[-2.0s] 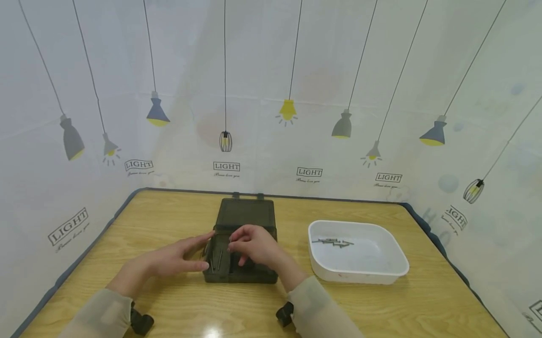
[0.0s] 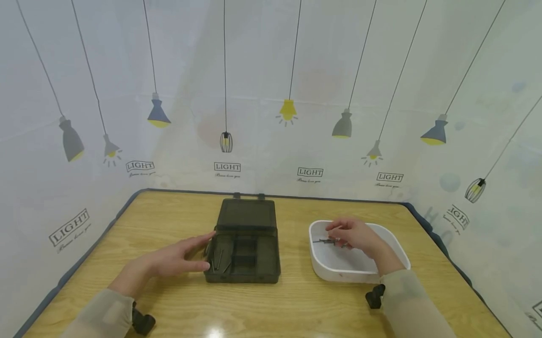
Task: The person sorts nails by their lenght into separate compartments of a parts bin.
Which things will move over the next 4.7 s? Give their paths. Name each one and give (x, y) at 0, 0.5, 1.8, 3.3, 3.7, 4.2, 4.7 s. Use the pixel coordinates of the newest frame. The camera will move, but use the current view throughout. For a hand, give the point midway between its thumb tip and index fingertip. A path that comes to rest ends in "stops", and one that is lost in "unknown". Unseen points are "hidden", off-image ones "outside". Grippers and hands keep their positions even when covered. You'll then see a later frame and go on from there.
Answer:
long steel nail: hidden hidden (323, 243) (315, 228) (298, 226) (276, 227) (263, 224)
right hand: (325, 227) (325, 238) (326, 243) (320, 229) (303, 227) (284, 228) (269, 229)

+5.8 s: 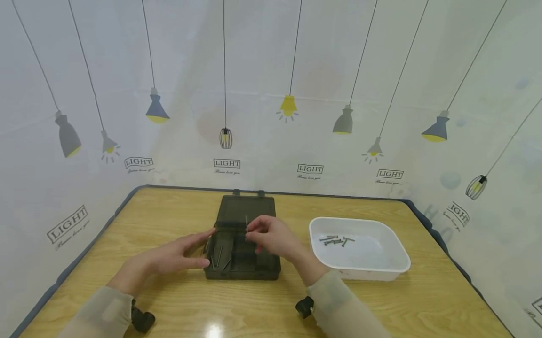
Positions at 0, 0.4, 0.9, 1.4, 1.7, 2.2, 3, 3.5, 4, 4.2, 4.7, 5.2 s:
long steel nail: (246, 223) (236, 229) (231, 235) (229, 245) hidden hidden hidden hidden hidden hidden hidden hidden
long steel nail: hidden hidden hidden hidden hidden hidden hidden hidden (330, 243) (330, 242) (332, 236) (326, 231)
right hand: (248, 231) (240, 235) (234, 240) (233, 240) (243, 238) (293, 224) (333, 235) (333, 237) (332, 239) (332, 239) (332, 236) (324, 229)

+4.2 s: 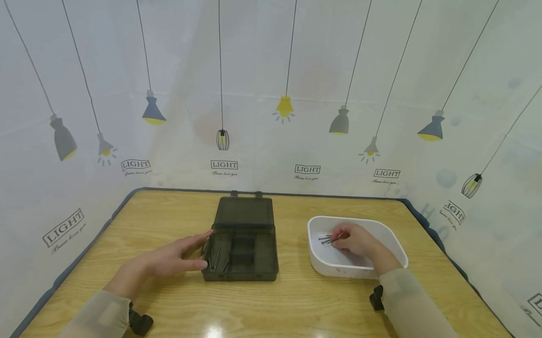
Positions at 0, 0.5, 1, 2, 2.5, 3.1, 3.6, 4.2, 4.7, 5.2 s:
long steel nail: (328, 242) (330, 236) (323, 231) (280, 229) (253, 239) (232, 246) (222, 256) (215, 265) stops
right hand: (330, 239) (329, 236) (322, 229) (280, 229) (255, 234) (236, 237) (231, 240) (257, 233) (315, 218) (326, 232)

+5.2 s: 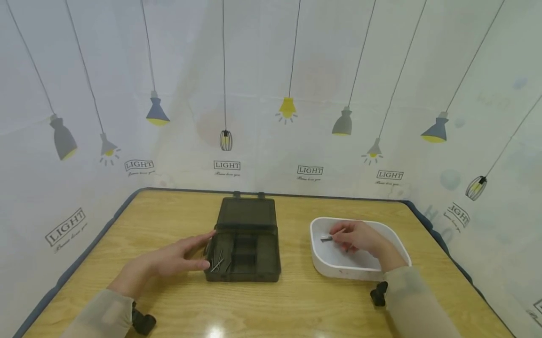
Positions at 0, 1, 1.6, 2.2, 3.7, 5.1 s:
long steel nail: hidden (328, 245) (328, 245) (329, 245) (326, 232) (261, 227)
right hand: (329, 233) (327, 242) (328, 244) (328, 243) (323, 226) (263, 221)

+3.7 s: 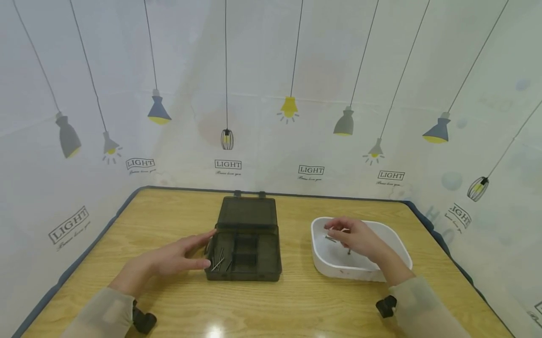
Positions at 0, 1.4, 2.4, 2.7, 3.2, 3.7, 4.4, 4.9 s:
long steel nail: (327, 232) (262, 226) (232, 241) (229, 244) (224, 257) stops
right hand: (324, 226) (264, 220) (235, 234) (233, 236) (239, 233) (282, 227) (344, 237) (346, 249)

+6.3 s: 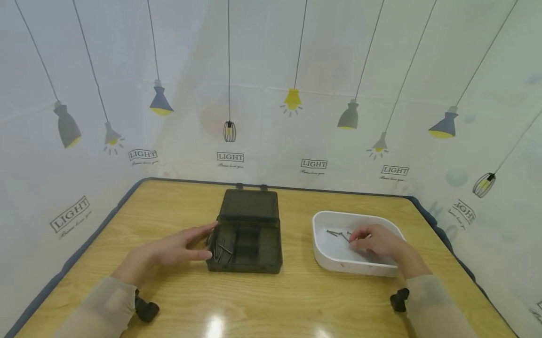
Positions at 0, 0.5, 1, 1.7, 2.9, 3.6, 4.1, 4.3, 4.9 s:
short steel nail: (351, 242) (338, 227) (305, 222) (270, 228) (259, 248) stops
right hand: (347, 240) (333, 224) (304, 220) (272, 226) (275, 228) (328, 220) (340, 231) stops

